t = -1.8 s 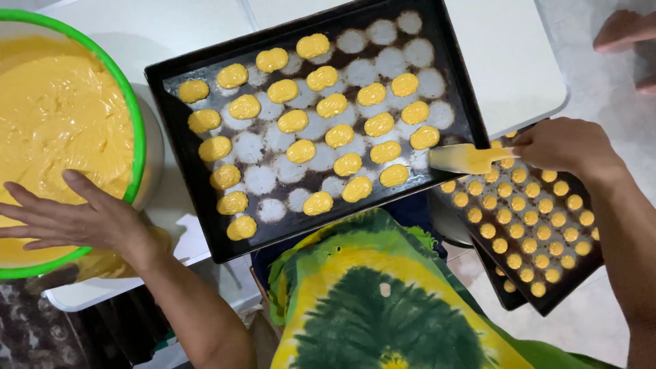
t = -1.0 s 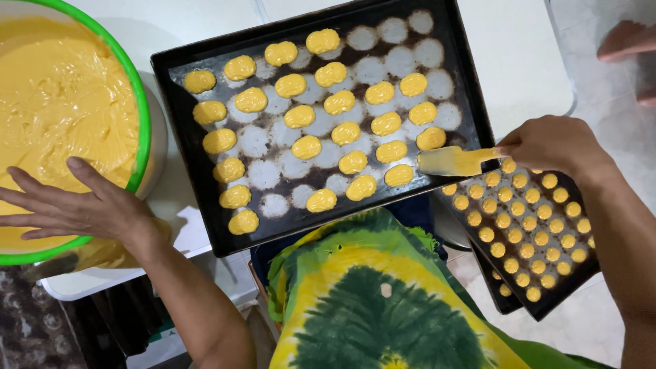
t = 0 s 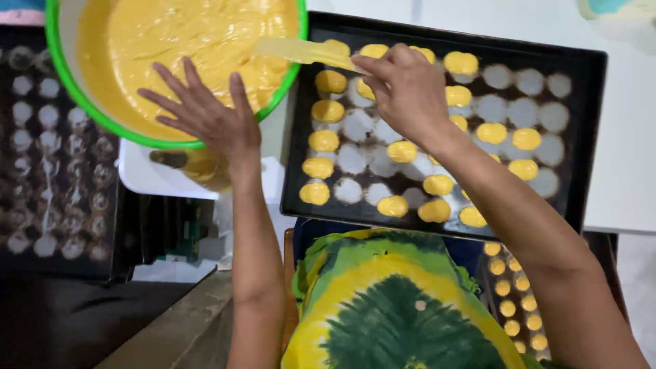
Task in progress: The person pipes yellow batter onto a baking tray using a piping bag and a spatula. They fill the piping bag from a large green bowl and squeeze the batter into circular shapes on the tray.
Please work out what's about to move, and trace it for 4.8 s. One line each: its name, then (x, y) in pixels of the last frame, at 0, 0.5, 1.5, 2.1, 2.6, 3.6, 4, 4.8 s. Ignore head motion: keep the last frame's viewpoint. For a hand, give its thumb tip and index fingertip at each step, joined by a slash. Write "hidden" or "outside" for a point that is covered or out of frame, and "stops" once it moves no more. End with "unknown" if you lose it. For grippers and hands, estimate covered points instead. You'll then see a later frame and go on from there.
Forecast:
translucent plastic spatula: (313, 52) (419, 47) (437, 172) (411, 174) (343, 97) (408, 134) (414, 172) (454, 218)
left hand: (233, 75)/(181, 56) (233, 73)/(185, 56) (396, 158)/(385, 105) (389, 164)/(387, 102) (278, 62)/(193, 19) (313, 116)/(260, 82) (339, 132)/(292, 95) (389, 201)/(388, 152)
right hand: (368, 75)/(356, 59) (473, 80)/(466, 60) (452, 211)/(456, 197) (436, 194)/(437, 187) (386, 123)/(395, 135) (442, 158)/(439, 145) (454, 178)/(451, 173) (499, 223)/(495, 221)

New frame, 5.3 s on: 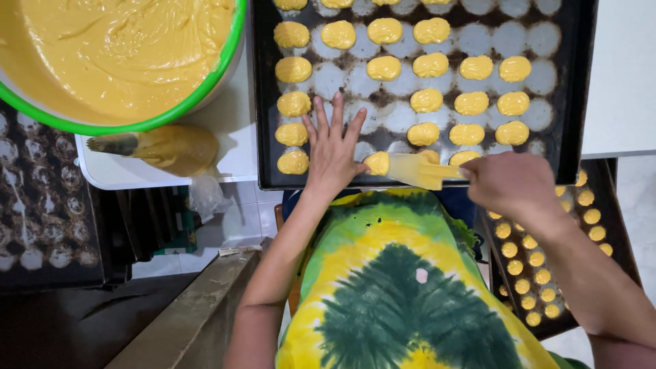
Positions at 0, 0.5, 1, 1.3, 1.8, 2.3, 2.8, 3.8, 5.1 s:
translucent plastic spatula: (427, 171) (384, 151) (238, 0) (312, 5) (432, 157) (390, 147) (374, 133) (492, 48) (414, 108)
left hand: (369, 170)/(364, 109) (356, 140)/(353, 73) (130, 28)/(14, 8) (171, 38)/(77, 17) (244, 55)/(167, 23) (245, 64)/(167, 35) (237, 69)/(154, 44) (285, 51)/(216, 13) (319, 56)/(270, 9)
right hand: (466, 169)/(482, 196) (422, 158)/(417, 153) (311, 25)/(279, 3) outside (483, 152)/(475, 151) (434, 147)/(433, 141) (417, 142)/(414, 139) (516, 118)/(523, 97) (443, 156)/(444, 135)

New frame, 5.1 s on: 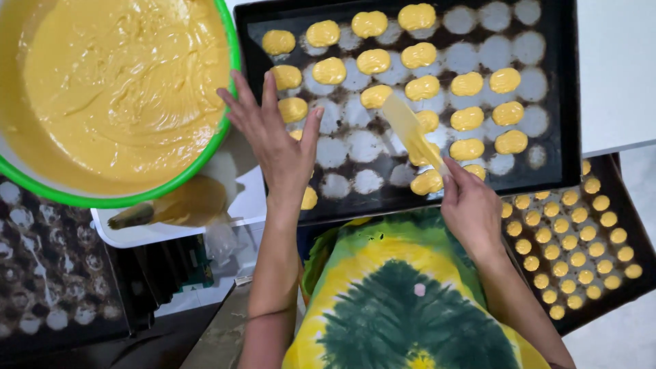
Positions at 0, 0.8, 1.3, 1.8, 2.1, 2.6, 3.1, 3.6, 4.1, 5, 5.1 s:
translucent plastic spatula: (414, 135) (436, 141) (385, 141) (388, 101) (479, 145) (472, 166) (457, 160) (449, 150) (359, 106) (428, 81) (463, 151)
left hand: (318, 107)/(268, 75) (271, 132)/(205, 116) (235, 134)/(159, 122) (249, 134)/(183, 123) (362, 155)/(317, 119) (428, 158)/(416, 110) (418, 166)/(417, 112) (418, 168)/(419, 111) (290, 89)/(175, 62) (164, 107)/(89, 110) (167, 101)/(99, 104)
right hand: (449, 180)/(446, 158) (476, 137)/(484, 142) (427, 135)/(429, 134) (440, 100)/(439, 102) (544, 163)/(536, 150) (507, 204)/(506, 190) (488, 187)/(485, 177) (485, 148)/(479, 142) (411, 92)/(451, 104) (496, 89)/(492, 66) (518, 142)/(517, 131)

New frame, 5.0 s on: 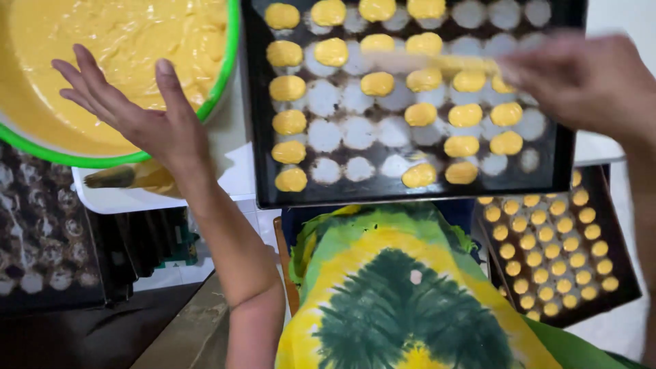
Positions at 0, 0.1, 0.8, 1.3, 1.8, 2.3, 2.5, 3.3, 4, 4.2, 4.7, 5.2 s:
translucent plastic spatula: (436, 64) (463, 141) (480, 139) (456, 147) (356, 27) (283, 46) (398, 45) (484, 173) (403, 128) (312, 23) (312, 18) (486, 180)
left hand: (159, 60)/(79, 52) (163, 55)/(90, 48) (167, 50)/(103, 43) (173, 49)/(109, 40) (163, 55)/(98, 50) (167, 67)/(96, 59) (206, 73)/(133, 56) (416, 184)/(427, 126) (394, 118)/(351, 30) (180, 24)/(30, 10) (149, 75)/(44, 75) (325, 99)/(261, 66)
right hand: (503, 77)/(502, 53) (519, 135)/(519, 126) (537, 121)/(521, 127) (503, 132)/(496, 133) (428, 54)/(413, 49) (355, 51)/(327, 41) (463, 65)/(453, 47) (540, 163)/(520, 164) (446, 139)/(459, 159) (371, 57)/(366, 43) (376, 26)/(357, 8) (539, 172)/(540, 165)

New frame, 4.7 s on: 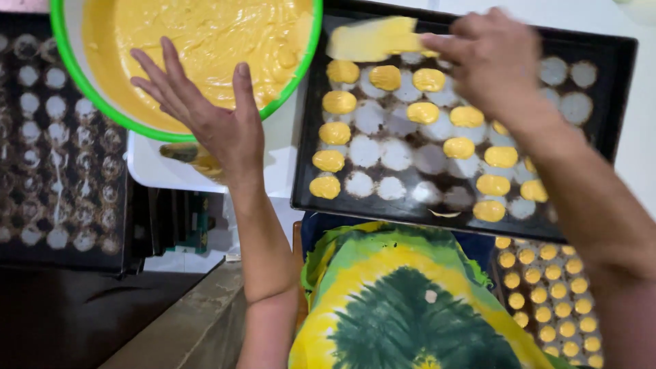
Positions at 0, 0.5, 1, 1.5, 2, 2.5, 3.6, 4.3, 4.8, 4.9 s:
translucent plastic spatula: (381, 39) (514, 216) (490, 218) (432, 92) (349, 71) (470, 187) (498, 169) (468, 164) (420, 179) (409, 166)
left hand: (239, 60)/(160, 43) (384, 109)/(340, 69) (366, 95)/(318, 60) (260, 67)/(195, 42) (223, 59)/(159, 45) (379, 94)/(342, 55) (462, 135)/(451, 92) (454, 148)/(452, 100) (441, 136)/(434, 71) (434, 109)/(403, 41)
right hand: (439, 55)/(424, 37) (570, 216)/(570, 211) (538, 216)/(528, 217) (482, 131)/(468, 117) (410, 87)/(387, 78) (514, 209)/(508, 204) (500, 223)/(510, 206) (470, 212)/(477, 199) (454, 212)/(445, 199) (453, 200)/(441, 187)

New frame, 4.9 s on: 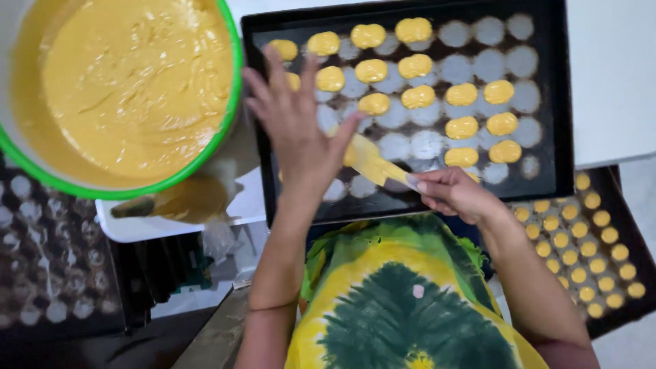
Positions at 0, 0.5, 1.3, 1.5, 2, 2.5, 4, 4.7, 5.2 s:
translucent plastic spatula: (371, 163) (217, 92) (455, 114) (418, 122) (397, 151) (415, 117) (217, 97) (464, 115) (437, 116)
left hand: (366, 110)/(311, 55) (163, 117)/(62, 120) (339, 109)/(296, 74) (354, 103)/(317, 68) (344, 109)/(304, 75) (339, 105)/(293, 72) (161, 95)/(62, 94) (403, 102)/(377, 54) (410, 107)/(392, 58)
right hand: (419, 187)/(407, 176) (295, 112)/(261, 97) (474, 166)/(479, 150) (443, 171)/(444, 152) (431, 185)/(430, 171) (445, 156)/(447, 145) (280, 115)/(258, 99) (481, 163)/(484, 147) (451, 162)/(454, 146)

